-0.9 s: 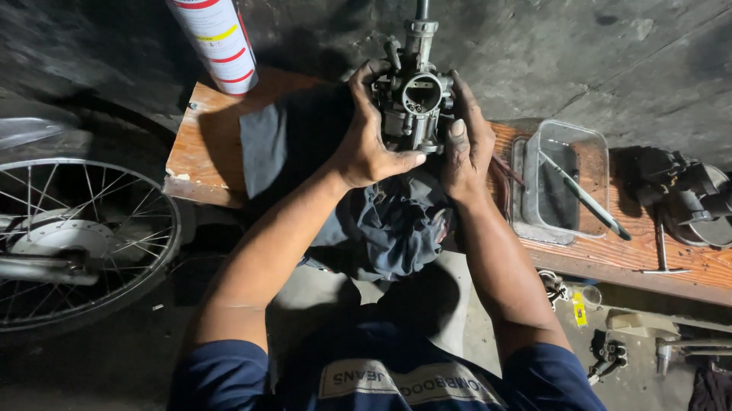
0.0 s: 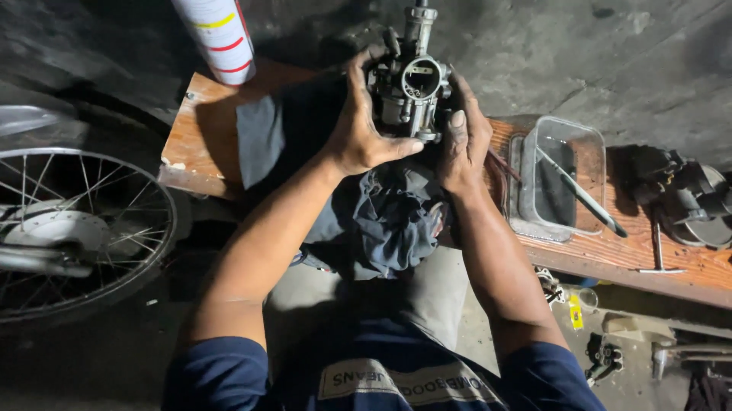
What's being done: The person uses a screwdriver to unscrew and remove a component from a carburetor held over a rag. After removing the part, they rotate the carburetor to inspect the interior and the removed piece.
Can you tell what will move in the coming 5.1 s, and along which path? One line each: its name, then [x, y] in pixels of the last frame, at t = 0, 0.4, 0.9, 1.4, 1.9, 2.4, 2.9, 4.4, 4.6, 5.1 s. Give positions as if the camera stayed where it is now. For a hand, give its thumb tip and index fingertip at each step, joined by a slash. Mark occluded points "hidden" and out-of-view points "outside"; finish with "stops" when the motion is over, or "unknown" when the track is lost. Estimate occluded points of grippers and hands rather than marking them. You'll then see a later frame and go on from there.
left hand: [420, 143]/[383, 51] [416, 142]/[383, 50] [415, 142]/[387, 53] [416, 143]/[388, 55] [417, 143]/[388, 55] [426, 139]/[391, 56] [426, 140]/[404, 67] [417, 110]/[410, 71] [418, 110]/[408, 77] [419, 109]/[391, 71]
right hand: [458, 117]/[452, 75] [459, 115]/[451, 71] [460, 115]/[453, 74] [460, 114]/[453, 75] [457, 112]/[453, 75] [454, 109]/[454, 74] [454, 115]/[442, 77] [435, 109]/[455, 69] [435, 111]/[454, 71] [426, 111]/[448, 73]

